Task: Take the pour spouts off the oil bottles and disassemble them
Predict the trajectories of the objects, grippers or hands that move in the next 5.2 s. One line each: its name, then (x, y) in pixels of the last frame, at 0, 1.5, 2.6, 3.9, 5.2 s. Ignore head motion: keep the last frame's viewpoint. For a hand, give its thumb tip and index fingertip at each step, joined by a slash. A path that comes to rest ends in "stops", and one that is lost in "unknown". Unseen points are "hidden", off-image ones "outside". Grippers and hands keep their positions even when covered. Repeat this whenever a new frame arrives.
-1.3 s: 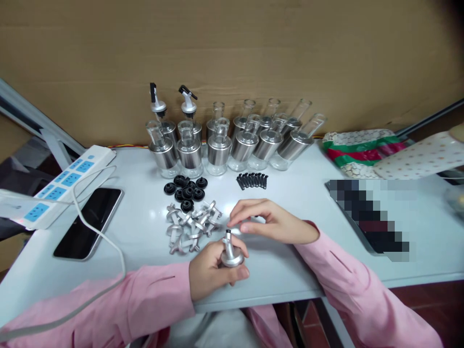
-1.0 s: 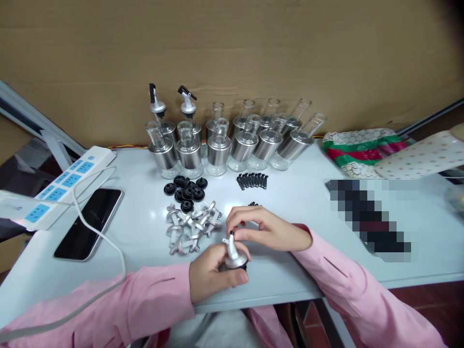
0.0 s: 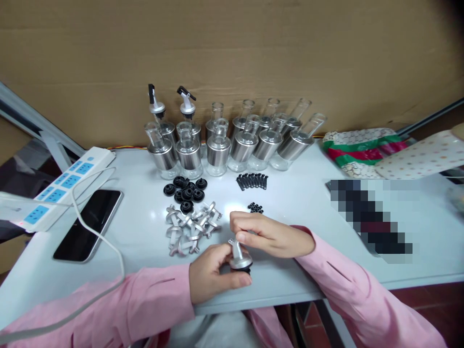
silver pour spout body: (239, 258) (235, 249) stops
black rubber stopper: (243, 270) (240, 258) (239, 257) (239, 258) (233, 262)
left hand: (256, 278)/(243, 266) (246, 262)/(242, 260) (246, 260)/(242, 259) (247, 260)/(242, 259) (239, 263)/(237, 261)
right hand: (237, 235)/(251, 246) (261, 196)/(256, 199) (262, 216)/(250, 203) (252, 216)/(248, 211) (239, 243)/(226, 235)

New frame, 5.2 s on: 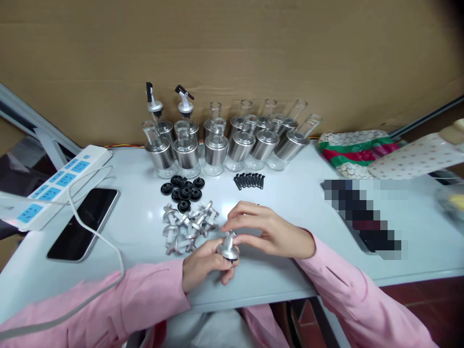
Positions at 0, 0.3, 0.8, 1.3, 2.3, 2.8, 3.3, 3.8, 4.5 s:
silver pour spout body: (228, 248) (227, 239) (232, 235) (237, 239) (229, 233) (235, 237) (237, 229) (264, 189) (239, 201)
black rubber stopper: (229, 260) (222, 247) (227, 241) (230, 243) (224, 237) (229, 241) (227, 230) (175, 178) (168, 185)
left hand: (236, 261)/(234, 260) (225, 232)/(225, 259) (229, 234)/(229, 254) (234, 241)/(233, 256) (224, 230)/(226, 251) (233, 239)/(233, 252) (223, 224)/(210, 244) (174, 181)/(156, 199) (162, 183)/(160, 184)
right hand: (235, 241)/(223, 233) (239, 236)/(232, 229) (240, 233)/(239, 235) (230, 220)/(257, 235) (239, 227)/(234, 226) (237, 220)/(262, 233) (253, 229)/(247, 237) (274, 197)/(258, 198) (249, 202)/(240, 199)

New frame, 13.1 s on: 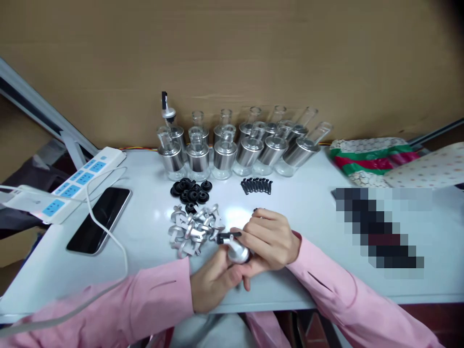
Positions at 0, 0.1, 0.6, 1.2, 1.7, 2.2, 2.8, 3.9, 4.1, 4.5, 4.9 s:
silver pour spout with stopper: (237, 251) (237, 258) (231, 261) (229, 254) (225, 251) (227, 256) (228, 253) (234, 266) (234, 266) (235, 253) (240, 248)
black spout lever: (231, 235) (230, 242) (234, 242) (240, 244) (235, 237) (238, 242) (235, 237) (236, 249) (246, 238) (262, 183) (262, 183)
small black spout cap: (220, 239) (219, 247) (229, 239) (231, 233) (227, 229) (230, 231) (227, 228) (229, 240) (230, 242) (224, 244) (234, 231)
left hand: (239, 266)/(253, 273) (240, 271)/(252, 285) (224, 242)/(236, 275) (241, 275)/(238, 264) (227, 255)/(236, 266) (251, 265)/(235, 274) (251, 269)/(232, 275) (255, 286)/(236, 279) (255, 292)/(239, 279) (249, 265)/(238, 260) (256, 266)/(241, 255)
right hand: (230, 272)/(238, 243) (231, 282)/(236, 245) (236, 273)/(223, 226) (235, 264)/(230, 230) (233, 252)/(228, 225) (235, 258)/(229, 229) (232, 253)/(229, 234) (235, 255)/(231, 244) (254, 235)/(245, 243) (263, 179)/(263, 190) (265, 183)/(268, 185)

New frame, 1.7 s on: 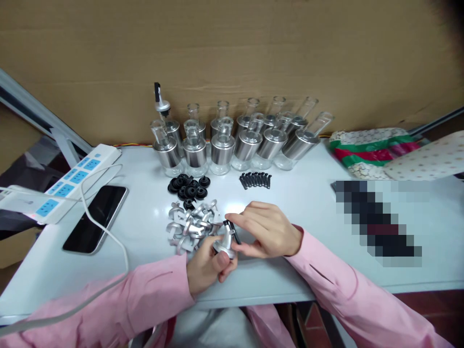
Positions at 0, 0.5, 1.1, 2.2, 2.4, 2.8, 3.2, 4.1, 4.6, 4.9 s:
silver pour spout with stopper: (224, 246) (227, 251) (227, 248) (234, 261) (234, 260) (235, 248) (240, 243) (234, 237) (231, 240) (231, 239)
black spout lever: (233, 232) (237, 237) (233, 232) (235, 244) (245, 233) (261, 177) (262, 177) (258, 180) (269, 179) (269, 179)
small black spout cap: (226, 224) (230, 226) (226, 223) (229, 235) (229, 237) (224, 239) (233, 226) (230, 217) (237, 220) (235, 218)
left hand: (226, 251)/(236, 261) (250, 260)/(235, 268) (250, 264)/(232, 270) (256, 280)/(236, 274) (255, 286)/(239, 274) (249, 259)/(238, 254) (256, 260)/(241, 249) (245, 250)/(240, 248) (234, 254)/(235, 252) (236, 255)/(237, 248)
right hand: (232, 247)/(227, 220) (234, 253)/(228, 224) (231, 248)/(228, 229) (234, 250)/(231, 239) (253, 230)/(244, 238) (262, 172)/(262, 184) (264, 176)/(268, 178) (263, 181)/(256, 181) (240, 217)/(232, 220) (240, 218)/(238, 230)

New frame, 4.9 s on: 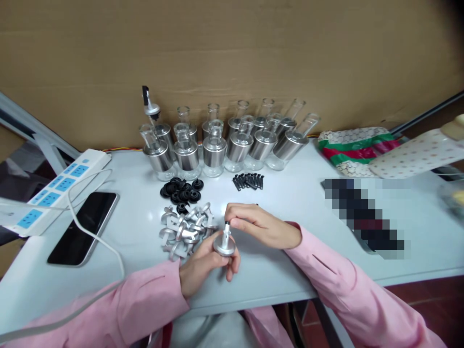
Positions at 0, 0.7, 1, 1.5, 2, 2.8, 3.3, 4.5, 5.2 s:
silver pour spout with stopper: (225, 244) (230, 248) (229, 253) (229, 249) stops
small black spout cap: (228, 222) (245, 200) (253, 190) (257, 193) (256, 199) (248, 206) (247, 206) hidden hidden
left hand: (230, 260)/(231, 252) (235, 260)/(235, 258) (234, 269)/(232, 267) (236, 264)/(231, 262) (238, 261)/(230, 260) stops
right hand: (233, 222)/(231, 234) (229, 223)/(250, 237) (254, 194)/(255, 192) (254, 197)/(260, 194) (261, 201)/(255, 201) (263, 207)/(251, 208) (257, 216)/(249, 208) (260, 218)/(247, 206) (249, 224)/(237, 211)

